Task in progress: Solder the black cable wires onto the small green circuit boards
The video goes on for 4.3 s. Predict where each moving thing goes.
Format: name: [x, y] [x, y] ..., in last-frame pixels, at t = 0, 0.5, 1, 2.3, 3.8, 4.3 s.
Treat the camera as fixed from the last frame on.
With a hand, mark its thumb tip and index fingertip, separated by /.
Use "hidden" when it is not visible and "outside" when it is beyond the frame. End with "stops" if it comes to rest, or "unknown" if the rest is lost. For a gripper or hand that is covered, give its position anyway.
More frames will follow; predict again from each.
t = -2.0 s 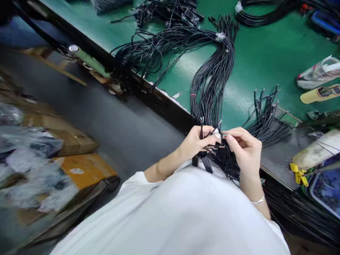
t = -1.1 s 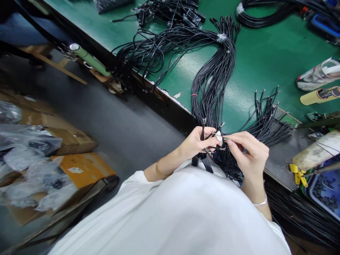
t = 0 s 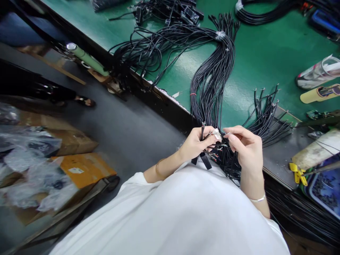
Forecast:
left hand: [224, 139]/[216, 141] [224, 138]/[218, 143] [225, 138]/[219, 145] [227, 140]/[220, 146] [224, 139]/[216, 140] [225, 141]/[217, 142]
right hand: [227, 134]/[223, 131] [227, 136]/[224, 136] [229, 139]/[225, 137] [231, 141]/[227, 137] [229, 136]/[226, 139] [228, 138]/[226, 141]

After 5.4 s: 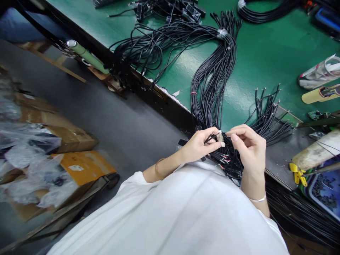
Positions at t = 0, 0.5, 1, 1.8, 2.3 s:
bunch of short black connector cables: [207, 142] [203, 145] [204, 147] stops
left hand: [227, 146]/[219, 143] [220, 134]/[215, 139] [221, 133]/[217, 141] [228, 152]/[221, 151] [220, 132]/[215, 141]
right hand: [228, 136]/[226, 137] [235, 130]/[228, 128] [226, 135]/[222, 135] [220, 145]/[218, 144] [224, 134]/[220, 133]

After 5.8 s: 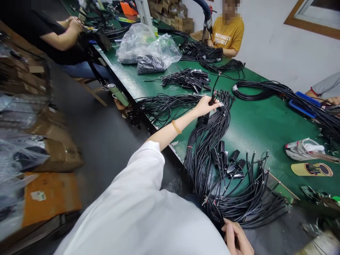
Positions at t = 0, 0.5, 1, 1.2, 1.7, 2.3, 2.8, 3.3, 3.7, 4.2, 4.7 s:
bunch of short black connector cables: [207, 108] [203, 109] [205, 113] [200, 118] [203, 222] [198, 209] [197, 210] [194, 218] [193, 211] [193, 208] [193, 207]
left hand: [222, 102]/[217, 107] [218, 96]/[215, 102] [218, 99]/[216, 109] [213, 101]/[218, 113] [228, 224]/[220, 231] [220, 213]/[215, 211] [220, 220]/[214, 216] [218, 236]/[211, 240] [218, 222]/[208, 210] [214, 206]/[209, 207] [217, 212]/[209, 209]

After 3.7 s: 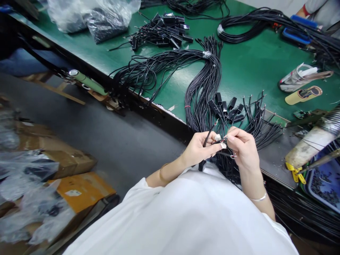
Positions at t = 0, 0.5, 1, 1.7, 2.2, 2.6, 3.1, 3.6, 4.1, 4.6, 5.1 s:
bunch of short black connector cables: [205, 148] [205, 146] [205, 145] [208, 145] [205, 146] [202, 151] [203, 151] [204, 153] stops
left hand: [228, 146]/[218, 145] [223, 137]/[218, 142] [225, 140]/[219, 144] [223, 144]/[220, 148] [223, 145]/[215, 142] [223, 147]/[215, 146] [222, 142]/[218, 148] [223, 141]/[218, 150] [231, 153]/[223, 161] [217, 136]/[210, 145] [219, 141]/[212, 149]
right hand: [228, 135]/[228, 141] [224, 137]/[223, 141] [226, 137]/[224, 139] [228, 142]/[226, 143] [226, 143]/[225, 147] [224, 143]/[221, 139] [228, 140]/[226, 141] [223, 142]/[221, 143] [229, 139]/[227, 133] [240, 134]/[232, 133] [233, 137]/[230, 138]

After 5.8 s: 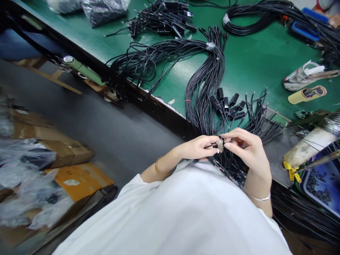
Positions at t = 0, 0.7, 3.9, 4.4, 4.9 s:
bunch of short black connector cables: hidden hidden [177, 13] [178, 29] outside
left hand: [219, 152]/[220, 152] [221, 137]/[213, 142] [183, 16]/[184, 13] [180, 25]/[174, 20] outside
right hand: [224, 143]/[222, 137] [226, 136]/[223, 135] unknown

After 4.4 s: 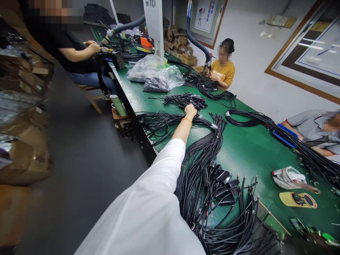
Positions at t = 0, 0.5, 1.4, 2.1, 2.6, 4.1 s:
bunch of short black connector cables: [193, 111] [198, 96] outside outside hidden outside
left hand: [195, 110]/[192, 107] [203, 95]/[202, 91] outside unknown

